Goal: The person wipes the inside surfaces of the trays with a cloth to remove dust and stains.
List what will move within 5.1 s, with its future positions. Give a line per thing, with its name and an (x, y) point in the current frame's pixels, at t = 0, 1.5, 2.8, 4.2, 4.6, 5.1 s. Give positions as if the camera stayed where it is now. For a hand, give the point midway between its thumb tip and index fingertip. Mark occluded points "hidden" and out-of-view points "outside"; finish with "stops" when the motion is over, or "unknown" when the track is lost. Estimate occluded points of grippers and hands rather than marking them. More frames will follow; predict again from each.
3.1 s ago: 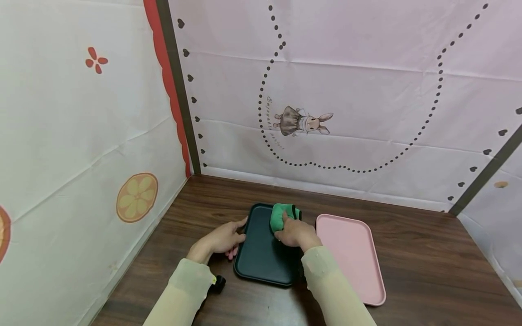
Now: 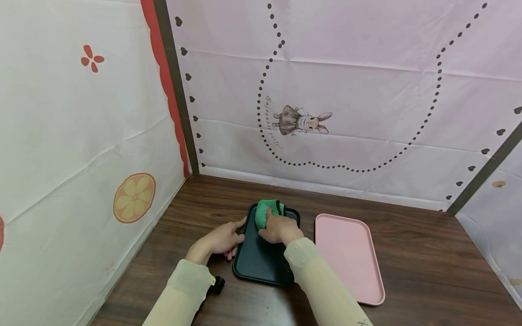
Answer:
green cloth with black trim: (268, 214) (260, 218) (257, 226) (256, 236) (255, 239) (254, 243)
right hand: (254, 218) (246, 224) (242, 234) (240, 245) (239, 249) (239, 252)

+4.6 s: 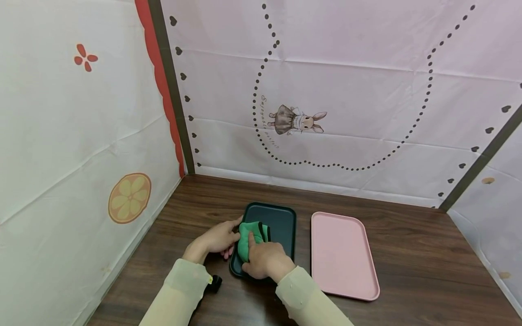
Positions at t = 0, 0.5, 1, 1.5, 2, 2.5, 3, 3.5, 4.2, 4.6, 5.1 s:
green cloth with black trim: (252, 238) (251, 242) (250, 245) (248, 249) (247, 251) (246, 253) (246, 255) (248, 257) (253, 258) (257, 259) (261, 260)
right hand: (236, 248) (235, 251) (235, 254) (233, 259) (232, 263) (231, 266) (231, 267) (233, 268) (238, 269) (242, 269) (246, 270)

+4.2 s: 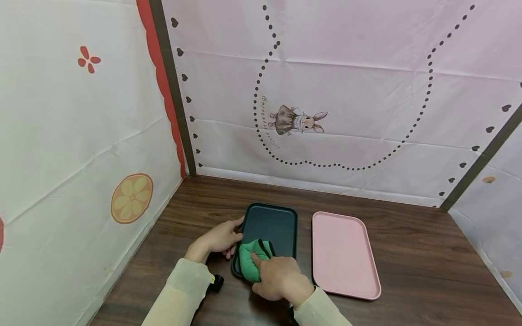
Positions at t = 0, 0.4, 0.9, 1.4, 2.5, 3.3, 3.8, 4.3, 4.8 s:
green cloth with black trim: (254, 258) (258, 258) (262, 259) (269, 259) (279, 260) (280, 258) (276, 255) (273, 251) (269, 245)
right hand: (239, 269) (243, 269) (248, 270) (254, 271) (263, 270) (264, 267) (261, 265) (257, 260) (254, 253)

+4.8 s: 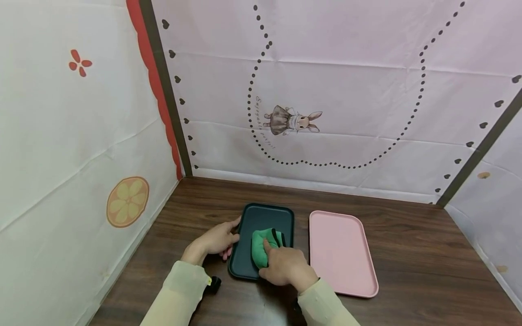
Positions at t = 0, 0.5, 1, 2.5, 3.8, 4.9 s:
green cloth with black trim: (266, 245) (263, 240) (261, 235) (258, 221) (267, 218) (276, 217)
right hand: (250, 254) (248, 249) (246, 242) (243, 227) (252, 222) (260, 222)

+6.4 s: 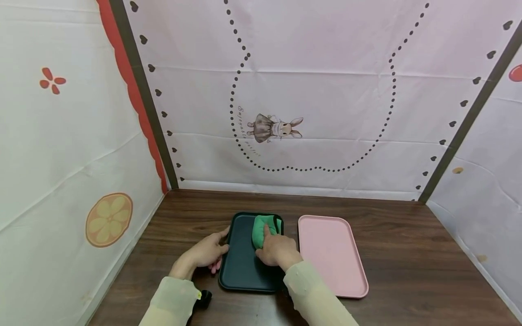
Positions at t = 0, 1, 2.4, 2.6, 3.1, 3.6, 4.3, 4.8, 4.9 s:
green cloth with black trim: (265, 230) (265, 236) (263, 237) (262, 235) (264, 232) (276, 229) (301, 232) (313, 233) (315, 234)
left hand: (222, 234) (222, 234) (221, 234) (221, 233) (221, 231) (237, 226) (261, 233) (276, 238) (279, 239)
right hand: (251, 236) (250, 243) (251, 242) (250, 240) (254, 237) (266, 234) (290, 235) (303, 238) (305, 238)

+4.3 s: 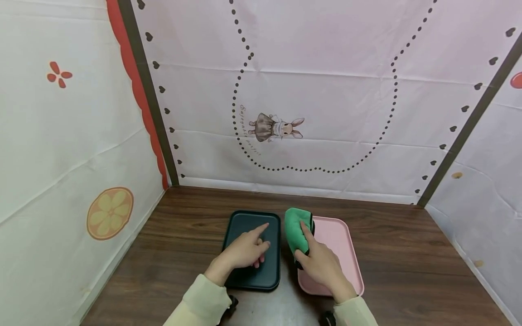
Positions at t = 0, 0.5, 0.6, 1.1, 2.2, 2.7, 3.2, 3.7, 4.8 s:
green cloth with black trim: (299, 231) (311, 233) (313, 234) (324, 238) (323, 245) (323, 244) (322, 243) (318, 241) (312, 235)
left hand: (260, 231) (274, 237) (277, 238) (286, 241) (288, 249) stops
right hand: (288, 234) (300, 237) (303, 237) (313, 243) (312, 250) (311, 250) (311, 249) (307, 247) (299, 241)

